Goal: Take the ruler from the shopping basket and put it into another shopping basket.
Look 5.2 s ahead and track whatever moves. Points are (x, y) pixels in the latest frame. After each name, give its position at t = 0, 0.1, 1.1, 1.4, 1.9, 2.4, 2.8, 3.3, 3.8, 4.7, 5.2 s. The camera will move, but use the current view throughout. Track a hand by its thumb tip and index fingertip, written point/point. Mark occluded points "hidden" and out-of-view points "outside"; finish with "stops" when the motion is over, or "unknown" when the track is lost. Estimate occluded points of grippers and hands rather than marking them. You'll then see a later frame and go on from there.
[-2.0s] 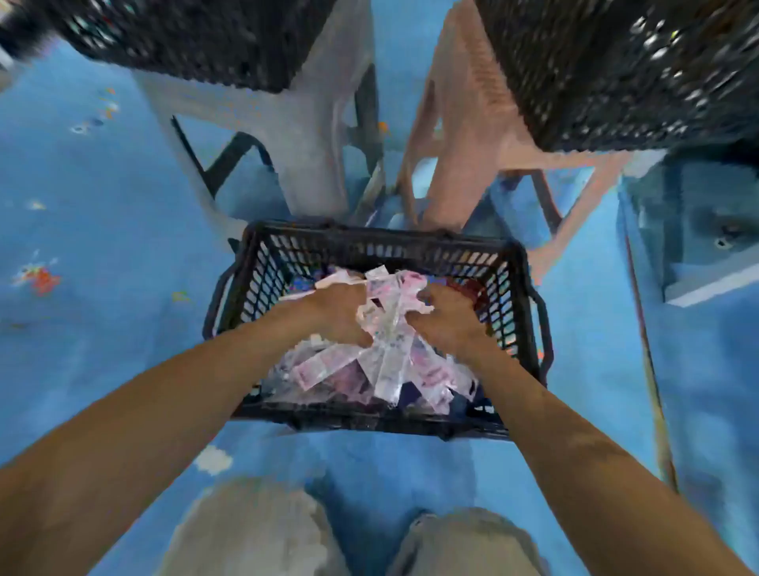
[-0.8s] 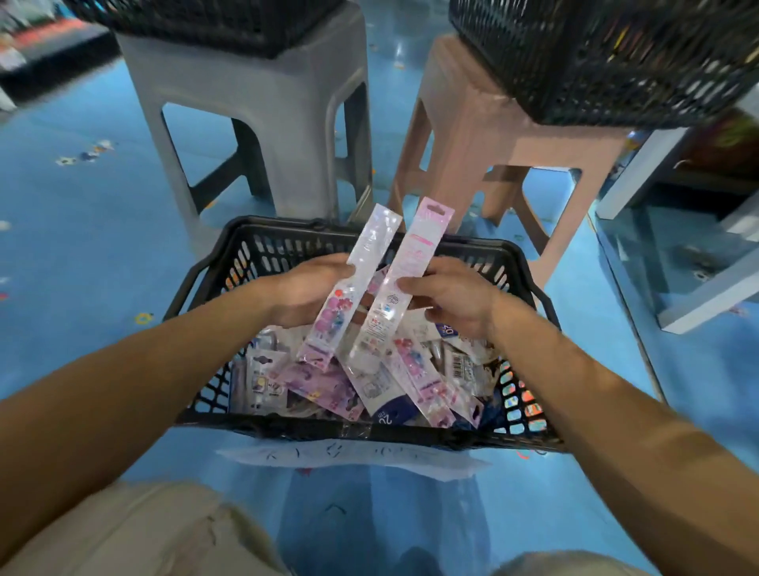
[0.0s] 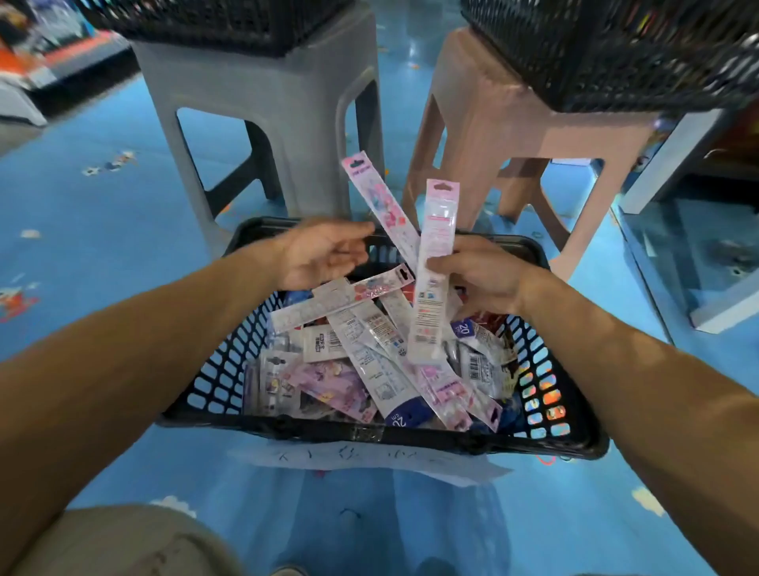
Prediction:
pink packaged rulers: (421, 255) (398, 259) (365, 297) (349, 297) (330, 280) (320, 276) (350, 313) (353, 299) (363, 291) (362, 314) (342, 272)
left hand: (373, 231)/(375, 235) (384, 239)/(397, 251) (382, 277)/(390, 285) (364, 282)/(369, 276) (344, 261)/(350, 273) (335, 257)/(338, 265) (387, 276)/(395, 299) (368, 283)/(373, 276) (399, 287)/(398, 295) (384, 266)/(400, 314) (351, 224)/(362, 274)
right hand: (428, 269)/(416, 256) (402, 274)/(391, 265) (381, 288)/(391, 284) (399, 343)/(423, 328) (425, 333)/(410, 320) (458, 307)/(452, 311) (393, 301)/(377, 295) (415, 283)/(423, 299) (390, 278)/(398, 295) (393, 293)/(394, 297) (384, 238)/(399, 243)

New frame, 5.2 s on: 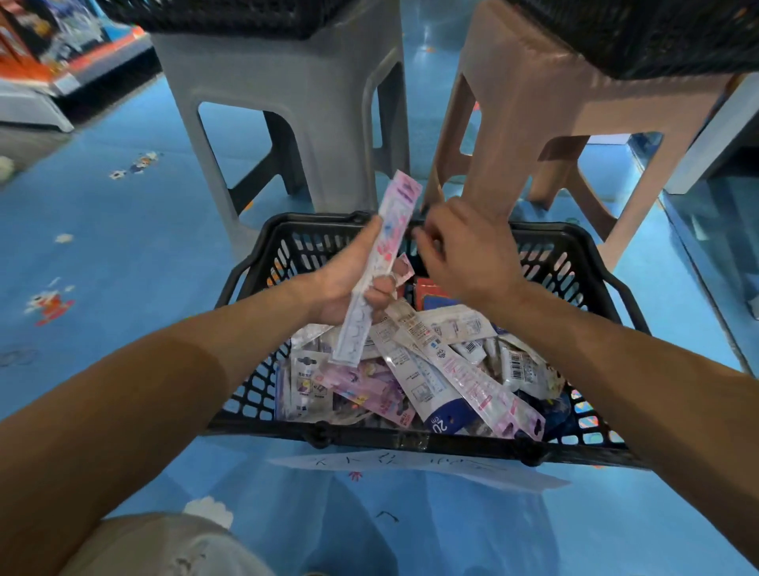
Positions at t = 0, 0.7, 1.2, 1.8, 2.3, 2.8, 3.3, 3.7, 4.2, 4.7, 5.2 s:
pink packaged rulers: (375, 268) (348, 276) (367, 290) (372, 287) (355, 275) (354, 287) (361, 270) (358, 266) (352, 274) (369, 275) (376, 275)
left hand: (384, 217)/(396, 270) (371, 286)/(362, 294) (394, 264)/(383, 294) (414, 278)/(400, 306) (376, 262)/(376, 287) (374, 239)/(375, 285) (397, 274)/(398, 276) (380, 284)/(380, 271) (373, 271)/(370, 276) (372, 230)/(406, 273) (408, 266)/(411, 275)
right hand: (419, 231)/(436, 235) (409, 272)/(395, 269) (443, 238)/(435, 238) (439, 239)/(431, 237) (421, 324)/(420, 316) (407, 228)/(396, 230) (395, 314)/(365, 289) (443, 338)/(424, 303) (446, 243)/(441, 223) (401, 316)/(380, 314) (395, 324)/(377, 326)

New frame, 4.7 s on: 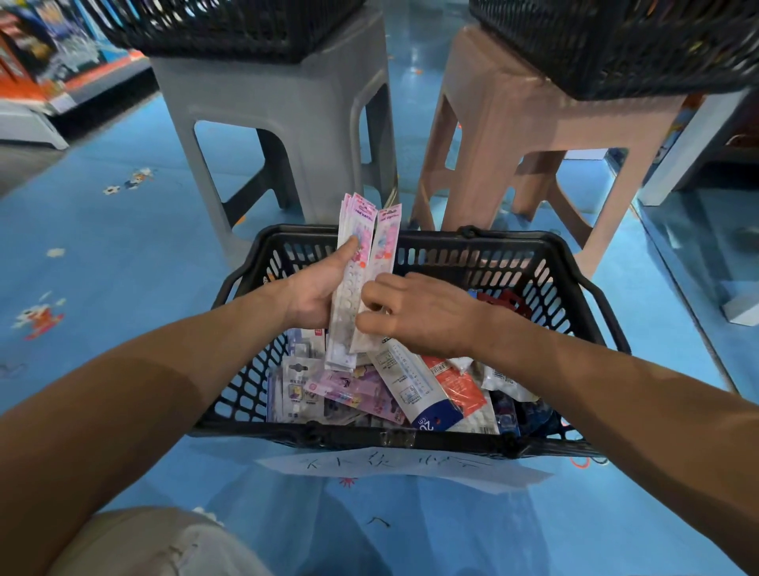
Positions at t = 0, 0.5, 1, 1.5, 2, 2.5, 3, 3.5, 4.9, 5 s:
pink packaged rulers: (357, 280) (364, 280) (390, 274) (433, 231) (421, 224) (430, 228) (425, 230) (433, 202) outside outside
left hand: (360, 238)/(393, 279) (395, 272)/(398, 281) (407, 296)/(408, 295) (408, 313)/(409, 311) (410, 321)/(405, 309) (411, 320)/(406, 311) (407, 303)/(397, 313) (425, 279)/(414, 289) unknown
right hand: (388, 319)/(368, 317) (383, 327)/(365, 329) (380, 233)/(390, 251) (419, 194)/(431, 193) (387, 219)/(402, 212) (403, 211)/(414, 207) (398, 210)/(406, 219) (404, 187)/(415, 189) outside outside

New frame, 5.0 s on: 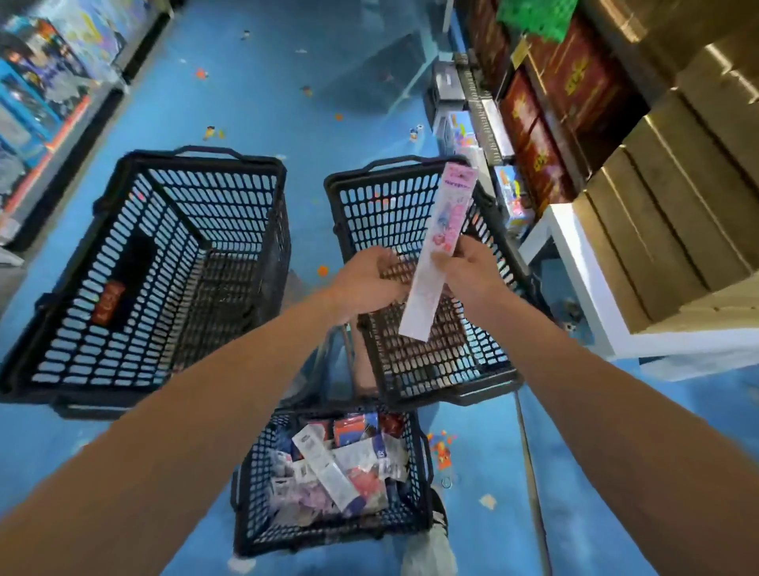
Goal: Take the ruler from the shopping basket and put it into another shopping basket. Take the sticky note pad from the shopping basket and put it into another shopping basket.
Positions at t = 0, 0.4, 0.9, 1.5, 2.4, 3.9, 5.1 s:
pink packaged rulers: (436, 252) (405, 327) (395, 345) (392, 344) (388, 342) hidden hidden
blue and white packaged rulers: (327, 470) (327, 470) (327, 470) (327, 470) (327, 470) (327, 470) (329, 455)
left hand: (407, 290)/(399, 265) (407, 314)/(401, 308) (400, 331)/(393, 329) (396, 337)/(395, 335) (394, 333)/(388, 328) (302, 507)/(305, 485) (319, 475)/(314, 453)
right hand: (437, 258)/(429, 251) (403, 330)/(401, 332) (396, 346)/(395, 347) (398, 344)/(396, 340) (399, 341)/(396, 340) (339, 485)/(336, 484) (334, 470)/(332, 454)

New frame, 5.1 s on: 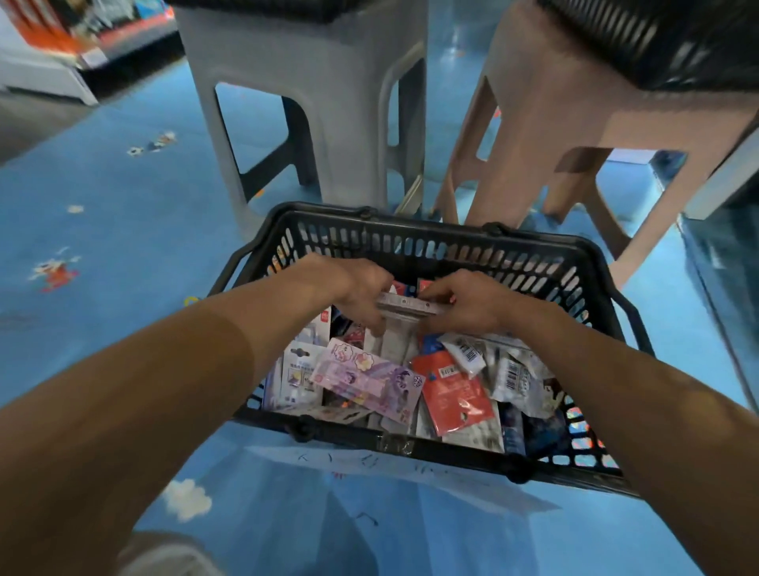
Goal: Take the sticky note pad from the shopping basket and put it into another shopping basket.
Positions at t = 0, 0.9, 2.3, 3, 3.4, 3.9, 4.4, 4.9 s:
blue and white packaged rulers: (409, 306) (416, 296) (430, 190) outside hidden outside (674, 24) outside
left hand: (383, 336)/(380, 305) (364, 312)/(383, 305) (430, 275)/(426, 265) unknown
right hand: (416, 330)/(415, 311) (439, 311)/(447, 292) (410, 235)/(405, 208) unknown

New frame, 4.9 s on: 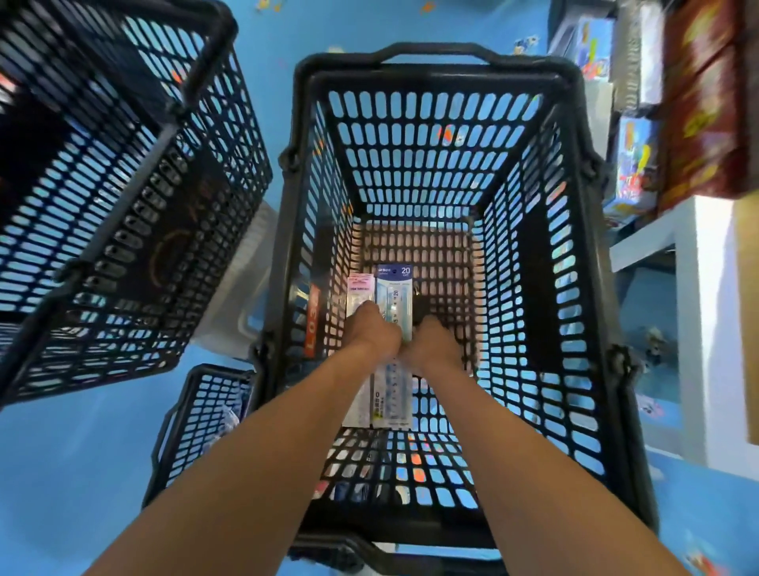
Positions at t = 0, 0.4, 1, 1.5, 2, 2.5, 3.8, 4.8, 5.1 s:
red and blue sticky note pads: (271, 399) (271, 399) (271, 399) (271, 399) (271, 399) (259, 402) (246, 412) (268, 407) (271, 410)
left hand: (386, 331)/(386, 319) (378, 310)/(384, 292) (131, 467)/(132, 466) (213, 500)/(218, 499) (244, 450)/(235, 449) (256, 430)/(242, 394) (234, 410)/(241, 394) (258, 414)/(264, 401) (258, 409)/(268, 411)
right hand: (395, 346)/(417, 336) (411, 325)/(413, 319) (107, 493)/(96, 499) (234, 525)/(220, 533) (258, 456)/(259, 451) (255, 429)/(274, 394) (286, 418)/(286, 407) (280, 412)/(277, 408) (274, 415)/(275, 412)

